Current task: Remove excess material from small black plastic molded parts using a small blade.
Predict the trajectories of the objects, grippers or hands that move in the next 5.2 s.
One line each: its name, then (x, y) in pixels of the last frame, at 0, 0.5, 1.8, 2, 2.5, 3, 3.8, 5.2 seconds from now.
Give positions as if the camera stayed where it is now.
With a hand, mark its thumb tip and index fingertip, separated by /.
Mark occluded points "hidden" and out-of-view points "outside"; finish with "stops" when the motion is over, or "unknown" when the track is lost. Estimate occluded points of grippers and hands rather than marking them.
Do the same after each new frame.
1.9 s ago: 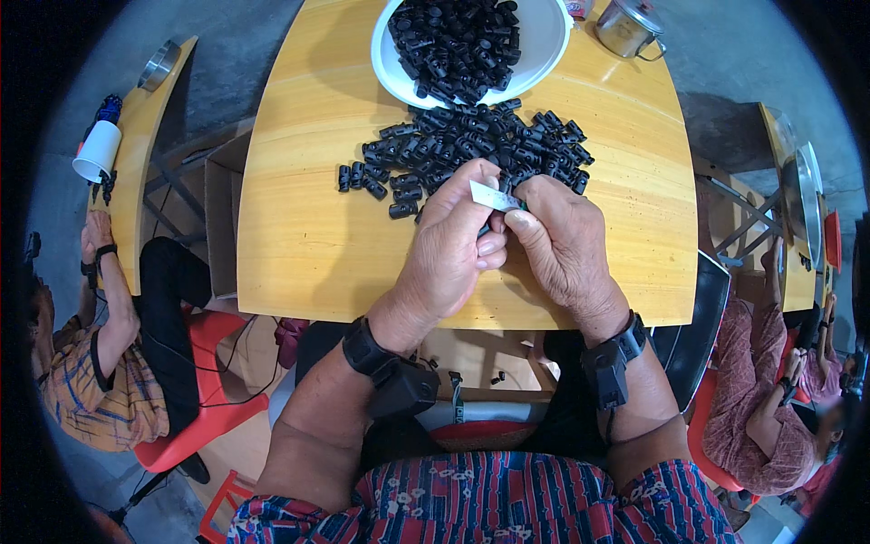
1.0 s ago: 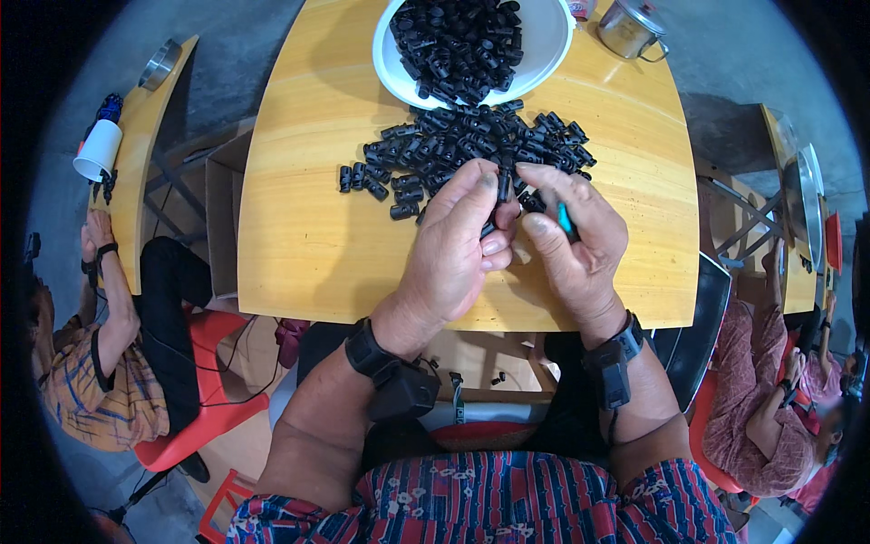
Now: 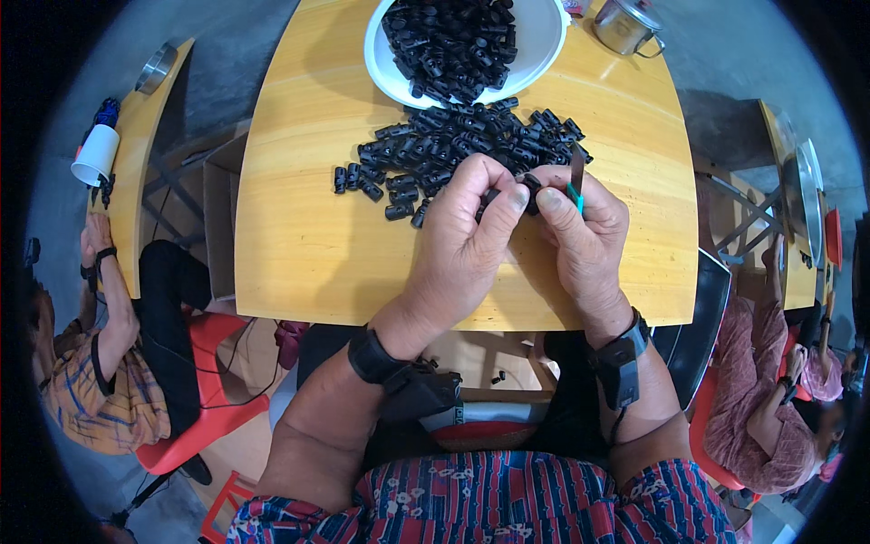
small knife with teal handle: (575, 190) (583, 182) (562, 176) (553, 187) (526, 212) (465, 236) (475, 228) (573, 192)
small black plastic molded part: (529, 192) (535, 195) (521, 190) (510, 202) (400, 161) (359, 166) (372, 165) hidden
small black plastic molded part: hidden hidden hidden hidden (485, 204) hidden hidden (510, 187)
handful of black plastic parts: (484, 205) hidden hidden hidden (389, 191) (356, 181) (368, 179) (463, 199)
left hand: (520, 191)/(511, 204) (501, 177)/(520, 203) (504, 186)/(518, 202) (503, 183)/(511, 205) (382, 138)/(406, 143) (335, 129)/(355, 138) (349, 127)/(374, 137) (497, 191)/(512, 180)
right hand: (541, 197)/(533, 179) (553, 187)/(534, 184) (532, 183)/(512, 175) (521, 192)/(505, 183) (501, 224)/(500, 206) (457, 247)/(458, 224) (473, 236)/(471, 220) (514, 208)/(530, 195)

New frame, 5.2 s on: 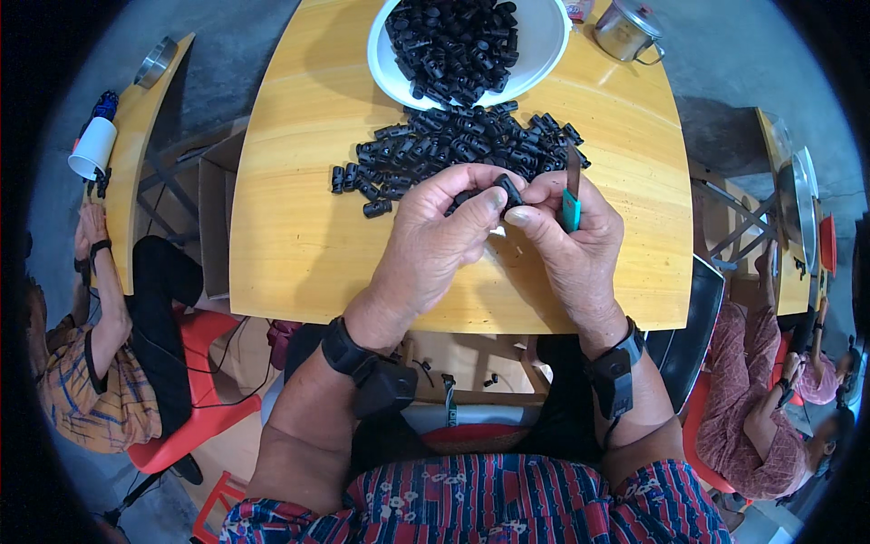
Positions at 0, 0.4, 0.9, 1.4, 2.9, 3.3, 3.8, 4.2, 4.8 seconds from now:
small knife with teal handle: (571, 199) (557, 212) (548, 207) (565, 196) (514, 212) (512, 211) (515, 205) (507, 213) (508, 212)
handful of black plastic parts: (462, 203) (463, 203) (460, 202) (486, 231) hidden hidden hidden (474, 233) (475, 233)
left hand: (496, 196)/(511, 185) (496, 194)/(508, 181) (501, 197)/(503, 193) (490, 193)/(520, 190) (481, 189)/(496, 181) (478, 187)/(492, 189) (484, 189)/(496, 193) (484, 191)/(494, 199) (476, 182)/(493, 205)
right hand: (512, 213)/(528, 200) (508, 216)/(518, 176) (506, 223)/(512, 172) (510, 229)/(515, 172) (498, 226)/(515, 216) (496, 224)/(516, 217) (499, 219)/(517, 215) (492, 226)/(514, 218) (493, 227)/(516, 218)

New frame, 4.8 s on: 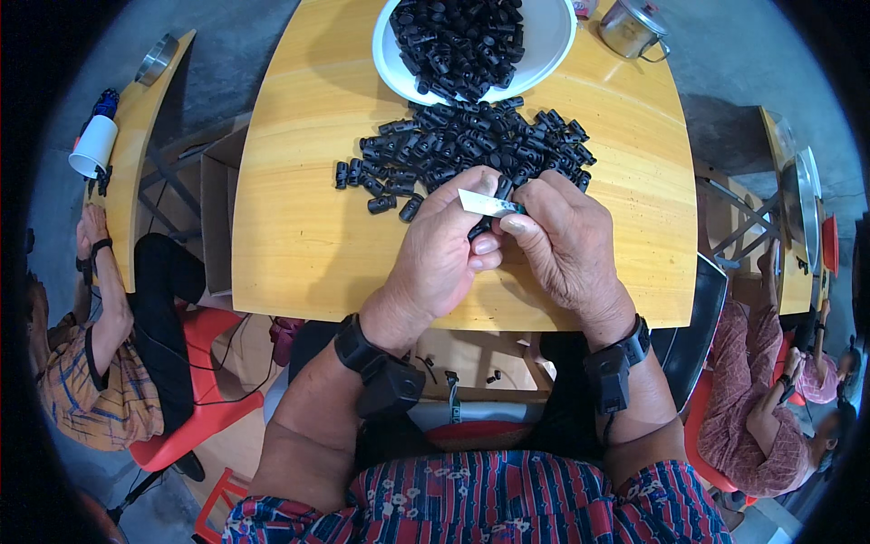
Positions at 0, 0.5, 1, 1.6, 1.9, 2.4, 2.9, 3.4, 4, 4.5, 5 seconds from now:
small knife with teal handle: (514, 208) (516, 206) (514, 203) (540, 171) (543, 205) (518, 229) (531, 233) (534, 199) (504, 211) (492, 223) (578, 186)
small black plastic molded part: (503, 192) (503, 191) (503, 189) (502, 188) (492, 179) (486, 175) (487, 180) hidden hidden hidden hidden
handful of black plastic parts: (480, 228) (479, 228) (484, 223) (486, 221) (479, 215) (475, 207) (473, 219) (386, 178) (386, 183) (391, 181) (425, 176)
left hand: (481, 178)/(498, 201) (483, 180)/(495, 195) (483, 180)/(498, 187) (488, 176)/(502, 192) (475, 166)/(493, 185) (464, 163)/(489, 178) (462, 161)/(482, 186) (360, 131)/(399, 144) (362, 134)/(399, 153) (370, 135)/(400, 156) (456, 166)/(462, 154)
right hand: (498, 223)/(521, 214) (501, 217)/(522, 214) (500, 214)/(519, 211) (536, 181)/(532, 190) (513, 206)/(521, 165) (490, 228)/(496, 183) (505, 228)/(512, 188) (515, 204)/(517, 185) (492, 221)/(493, 194) (499, 227)/(485, 205) (521, 202)/(531, 178)

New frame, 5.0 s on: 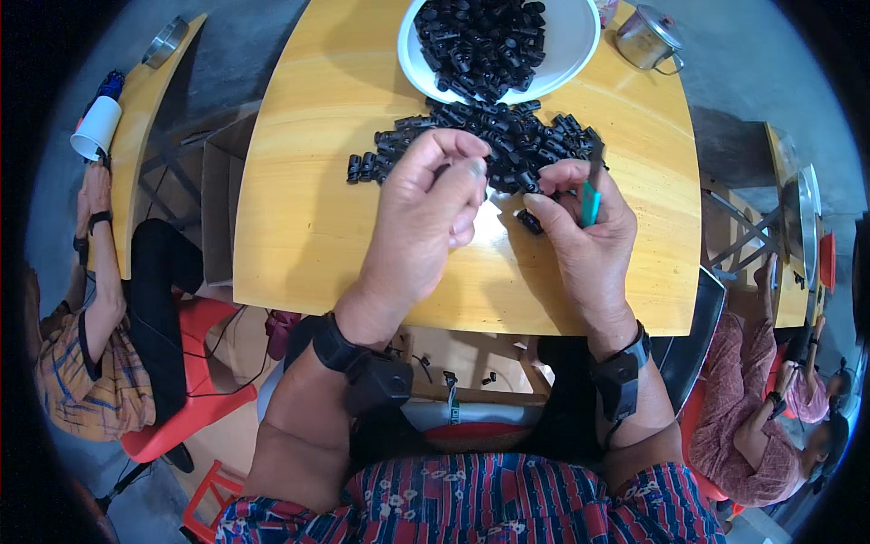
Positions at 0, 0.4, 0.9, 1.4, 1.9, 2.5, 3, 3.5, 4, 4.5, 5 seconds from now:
small knife with teal handle: (591, 192) (609, 201) (591, 203) (572, 196) (537, 214) (535, 211) (535, 209) (561, 188) (536, 210) stops
handful of black plastic parts: (442, 173) (486, 199) (510, 228) (503, 229) stops
left hand: (474, 165)/(480, 153) (523, 194)/(524, 186) (521, 189)/(533, 191) (511, 179)/(530, 192) (510, 189)/(524, 193) (506, 194)/(522, 193) (509, 189)/(522, 191) (503, 179)/(519, 195) (501, 183)/(513, 191) (500, 179)/(517, 197) (504, 180)/(514, 190)
right hand: (534, 204)/(546, 181) (537, 209)/(562, 176) (524, 227)/(536, 173) (547, 208)/(549, 189) (521, 224)/(543, 220) (516, 224)/(540, 220) (521, 218)/(537, 220) (555, 193)/(538, 220) (517, 222)/(536, 219) stops

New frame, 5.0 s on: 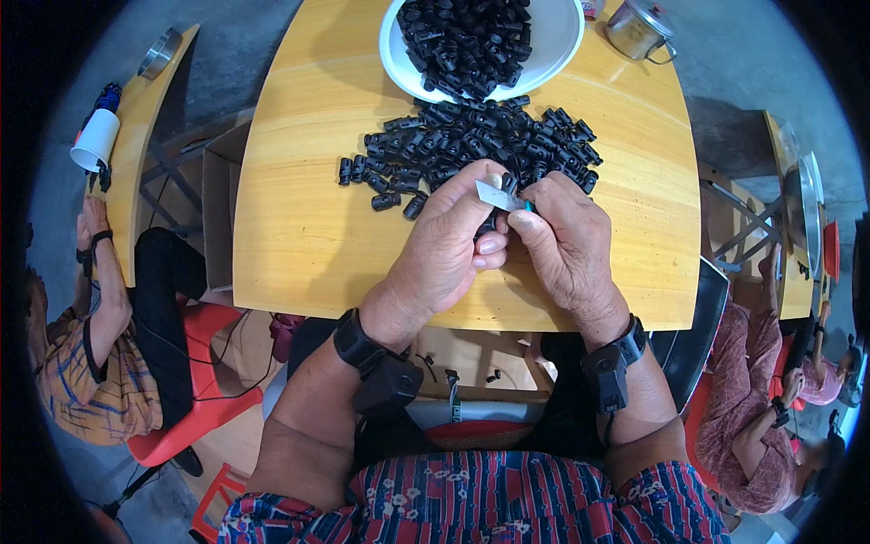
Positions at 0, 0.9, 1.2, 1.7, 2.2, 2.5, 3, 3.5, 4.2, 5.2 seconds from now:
small knife with teal handle: (525, 205) (521, 202) (524, 186) (536, 220) (530, 239) (530, 219) (526, 207) (527, 203) (552, 189) (546, 200)
small black plastic molded part: (508, 186) (507, 184) (505, 191) (497, 180) (497, 178) (505, 184) (511, 187) (512, 184) (413, 145) (452, 155)
small black plastic molded part: hidden hidden hidden hidden hidden hidden hidden hidden (515, 216) (513, 191)
handful of black plastic parts: (487, 224) (488, 221) (490, 223) (486, 216) hidden hidden hidden hidden (406, 183) (436, 184)
left hand: (492, 177)/(503, 186) (486, 177)/(505, 181) (489, 176)/(511, 186) (485, 168)/(504, 184) (474, 166)/(495, 181) (487, 170)/(505, 178) (494, 179)/(513, 186) (493, 179)/(510, 182) (387, 128)/(417, 145) (434, 141)/(453, 131)
right hand: (509, 216)/(525, 216) (507, 211)/(523, 219) (526, 196)/(526, 216) (510, 224)/(515, 168) (492, 244)/(506, 189) (502, 235)/(526, 220) (508, 215)/(532, 217) (510, 211)/(530, 211) (527, 197)/(536, 190) (534, 216)/(533, 199)

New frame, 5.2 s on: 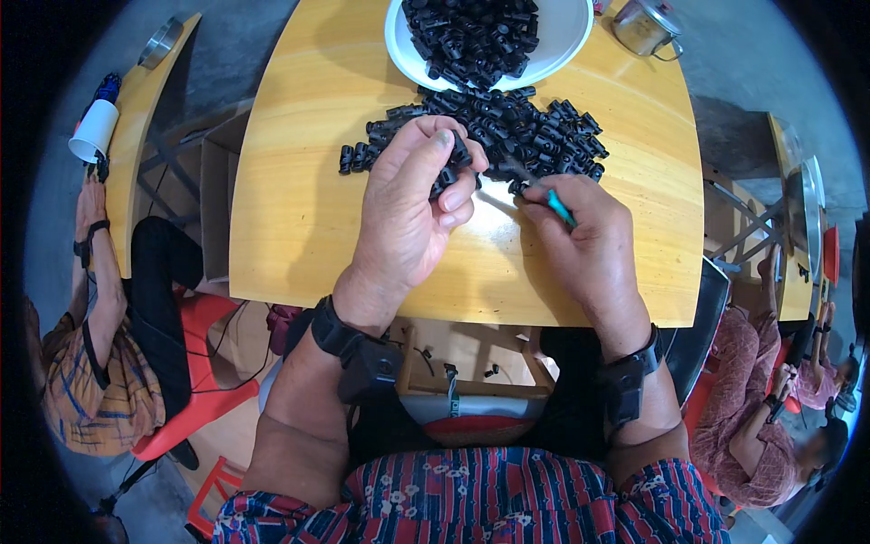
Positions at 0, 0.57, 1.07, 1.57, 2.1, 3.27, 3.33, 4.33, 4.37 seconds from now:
small knife with teal handle: (551, 197) (600, 172) (597, 177) (585, 180) (580, 182) (527, 200) stops
small black plastic molded part: (518, 188) (546, 188) (548, 194) (535, 189) (528, 187) (516, 179) stops
handful of black plastic parts: (442, 180) (485, 194) (493, 206) (488, 201) hidden (493, 218) stops
left hand: (440, 136)/(460, 127) (524, 193)/(523, 193) (536, 205)/(541, 207) (534, 202)/(531, 207) (517, 186)/(522, 197) (496, 176)/(506, 184) stops
right hand: (538, 213)/(537, 196) (561, 181)/(549, 162) (565, 184)/(549, 165) (548, 194)/(536, 162) (528, 217)/(527, 161) (512, 212)/(532, 207) (512, 212)/(532, 208) (513, 206)/(530, 208) (512, 206)/(529, 208)

